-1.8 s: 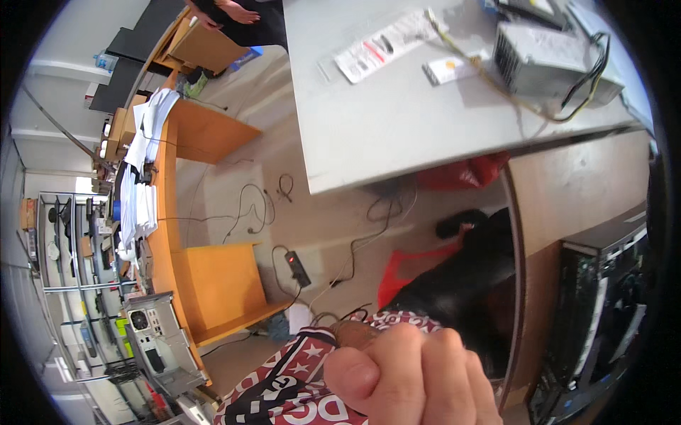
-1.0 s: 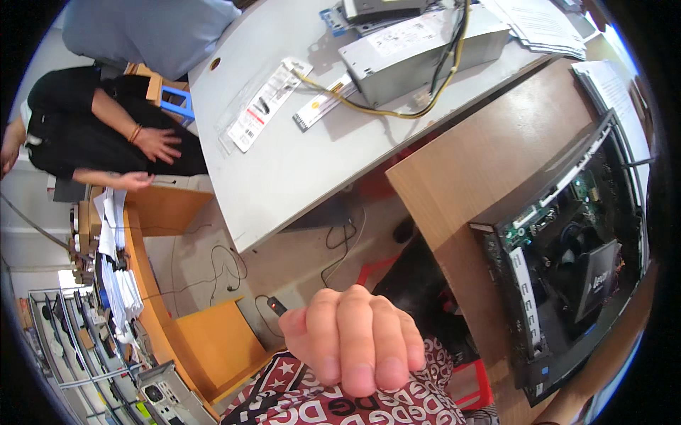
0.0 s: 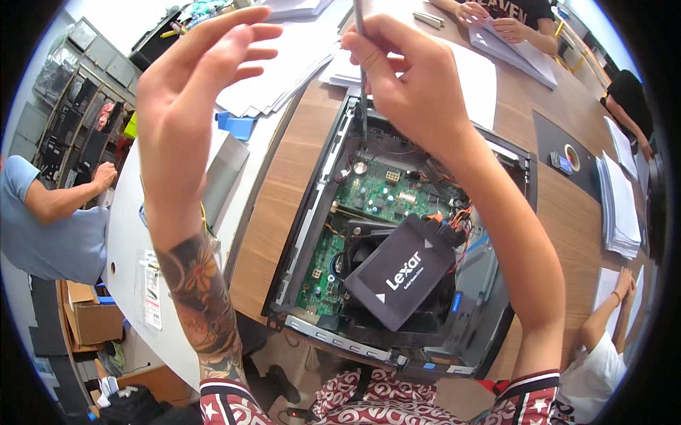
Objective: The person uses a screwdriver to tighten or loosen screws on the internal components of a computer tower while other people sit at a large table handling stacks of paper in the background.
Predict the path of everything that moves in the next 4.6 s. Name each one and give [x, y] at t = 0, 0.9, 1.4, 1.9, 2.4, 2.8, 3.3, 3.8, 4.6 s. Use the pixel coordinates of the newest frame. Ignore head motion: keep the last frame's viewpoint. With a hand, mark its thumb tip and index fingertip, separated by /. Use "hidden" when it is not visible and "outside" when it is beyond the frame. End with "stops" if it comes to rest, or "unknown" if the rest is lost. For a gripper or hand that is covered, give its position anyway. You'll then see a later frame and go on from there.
orange and black long screwdriver: [361, 32] outside [345, 52] [329, 128] [46, 161] [130, 106] [190, 107] [203, 108] [201, 99]
left hand: [233, 24]/[260, 11] [345, 38]/[349, 23] [344, 22]/[345, 14] outside [155, 280]/[174, 240] [214, 269]/[197, 242] [245, 267]/[220, 255] [252, 266]/[229, 257] [255, 262]/[231, 259]
right hand: [349, 45]/[355, 47] [341, 59]/[334, 40] [338, 50]/[332, 41] [338, 67]/[320, 51] [230, 285]/[229, 266] [235, 268]/[223, 259] [251, 277]/[235, 266] [257, 274]/[254, 267] [260, 274]/[257, 269]

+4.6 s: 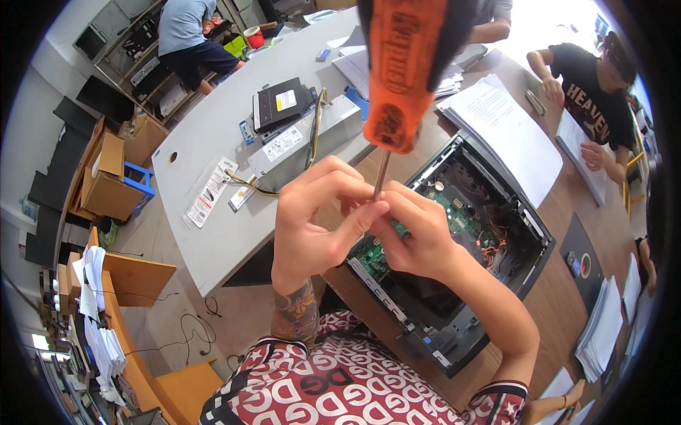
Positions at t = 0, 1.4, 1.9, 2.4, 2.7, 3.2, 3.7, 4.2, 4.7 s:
orange and black long screwdriver: [400, 96] [349, 99] [356, 88] [399, 103] [422, 104] [463, 66] [444, 54] [461, 108] [382, 108]
left hand: [383, 206]/[372, 197] [375, 205]/[366, 196] [382, 196]/[370, 187] [389, 208]/[391, 193] [395, 200]/[381, 139] [569, 118]/[511, 102] [515, 76]/outside [615, 144]/[536, 9] [432, 1]/outside
right hand: [369, 216]/[373, 212] [359, 221]/[363, 210] [352, 217]/[373, 209] [370, 234]/[365, 225] [366, 241]/[360, 233] [362, 239]/[362, 230] [369, 240]/[362, 228] [367, 251]/[360, 234] [351, 260]/[358, 229]

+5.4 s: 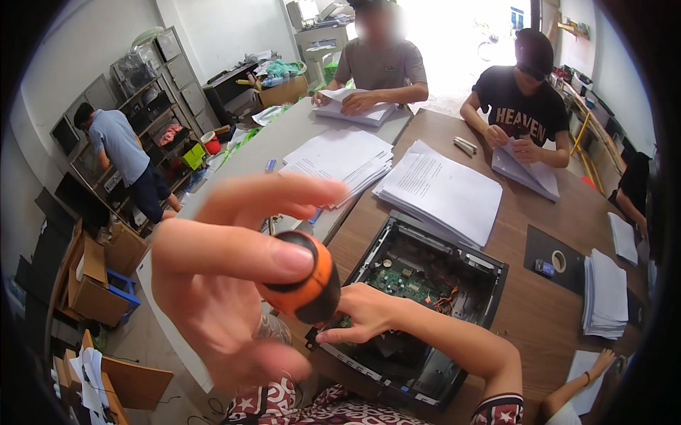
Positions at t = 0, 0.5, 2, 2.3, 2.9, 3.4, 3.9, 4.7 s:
orange and black long screwdriver: [304, 287] [271, 256] [256, 225] [355, 182] [247, 217] [253, 255] [254, 273] [264, 251]
left hand: [328, 374]/[267, 250] [229, 231]/[201, 170] [283, 290]/[172, 147] [380, 197]/[356, 122] [229, 240]/[211, 130] [209, 263]/[202, 141] [226, 246]/[226, 171] [265, 210]/[282, 163]
right hand: [320, 341]/[322, 318] [329, 291]/[326, 295] [341, 290]/[346, 285] [336, 275]/[330, 267] [345, 284]/[346, 282] [342, 286]/[342, 282] [341, 285]/[342, 284] [353, 290]/[347, 281]

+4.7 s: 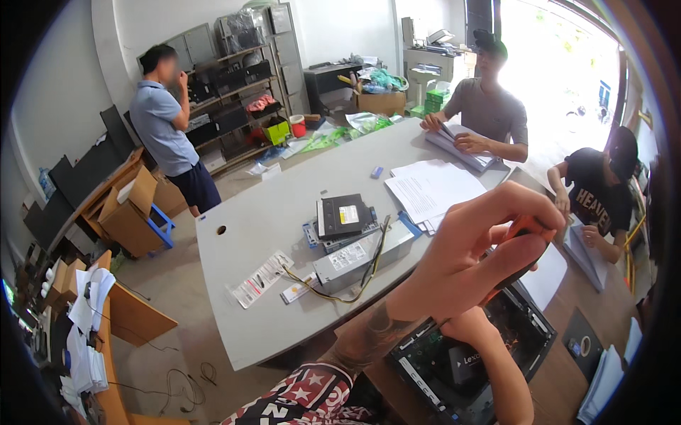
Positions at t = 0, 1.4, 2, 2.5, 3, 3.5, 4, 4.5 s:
orange and black long screwdriver: [511, 266] [505, 268] [506, 300] [501, 285] [513, 290] [516, 274] [507, 317] [506, 319]
left hand: [537, 238]/[549, 210] [528, 230]/[544, 204] [544, 292]/[533, 192] [541, 296]/[524, 240] [515, 260]/[532, 209] [548, 298]/[538, 216] [526, 296]/[548, 240] [531, 294]/[547, 248]

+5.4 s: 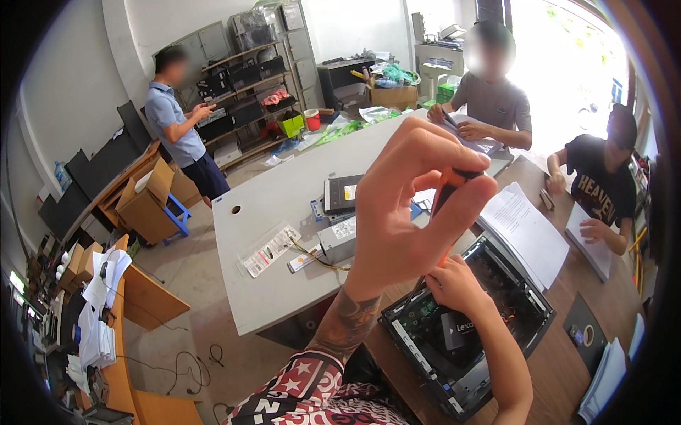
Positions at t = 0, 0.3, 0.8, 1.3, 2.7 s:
orange and black long screwdriver: [451, 197] [469, 216] [472, 199] [438, 201] [451, 197]
left hand: [482, 188]/[471, 151] [456, 205]/[489, 164] [502, 222]/[492, 153] [471, 192]/[448, 120] [497, 203]/[450, 168]

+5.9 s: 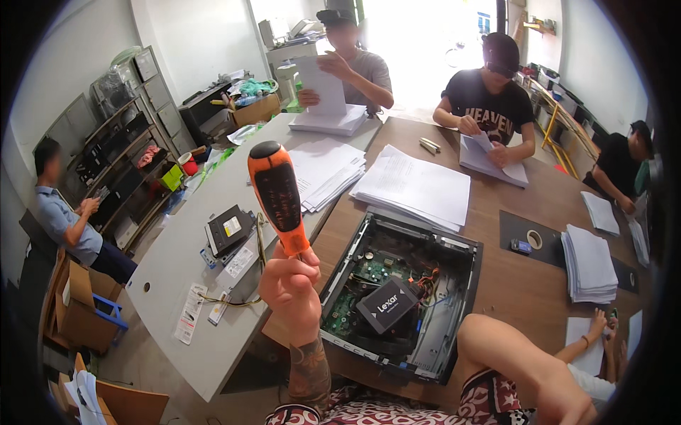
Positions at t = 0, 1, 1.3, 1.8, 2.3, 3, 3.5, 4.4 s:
orange and black long screwdriver: [283, 207] [281, 207] [312, 191] [360, 167] [355, 176] [317, 208] [298, 214] [286, 203]
left hand: [302, 282]/[304, 268] [291, 263]/[307, 280] [237, 311]/[251, 299] [240, 362]/[266, 340] [238, 363]/[263, 345] [243, 354]/[264, 336] [293, 300]/[295, 274] [318, 283]/[313, 273]

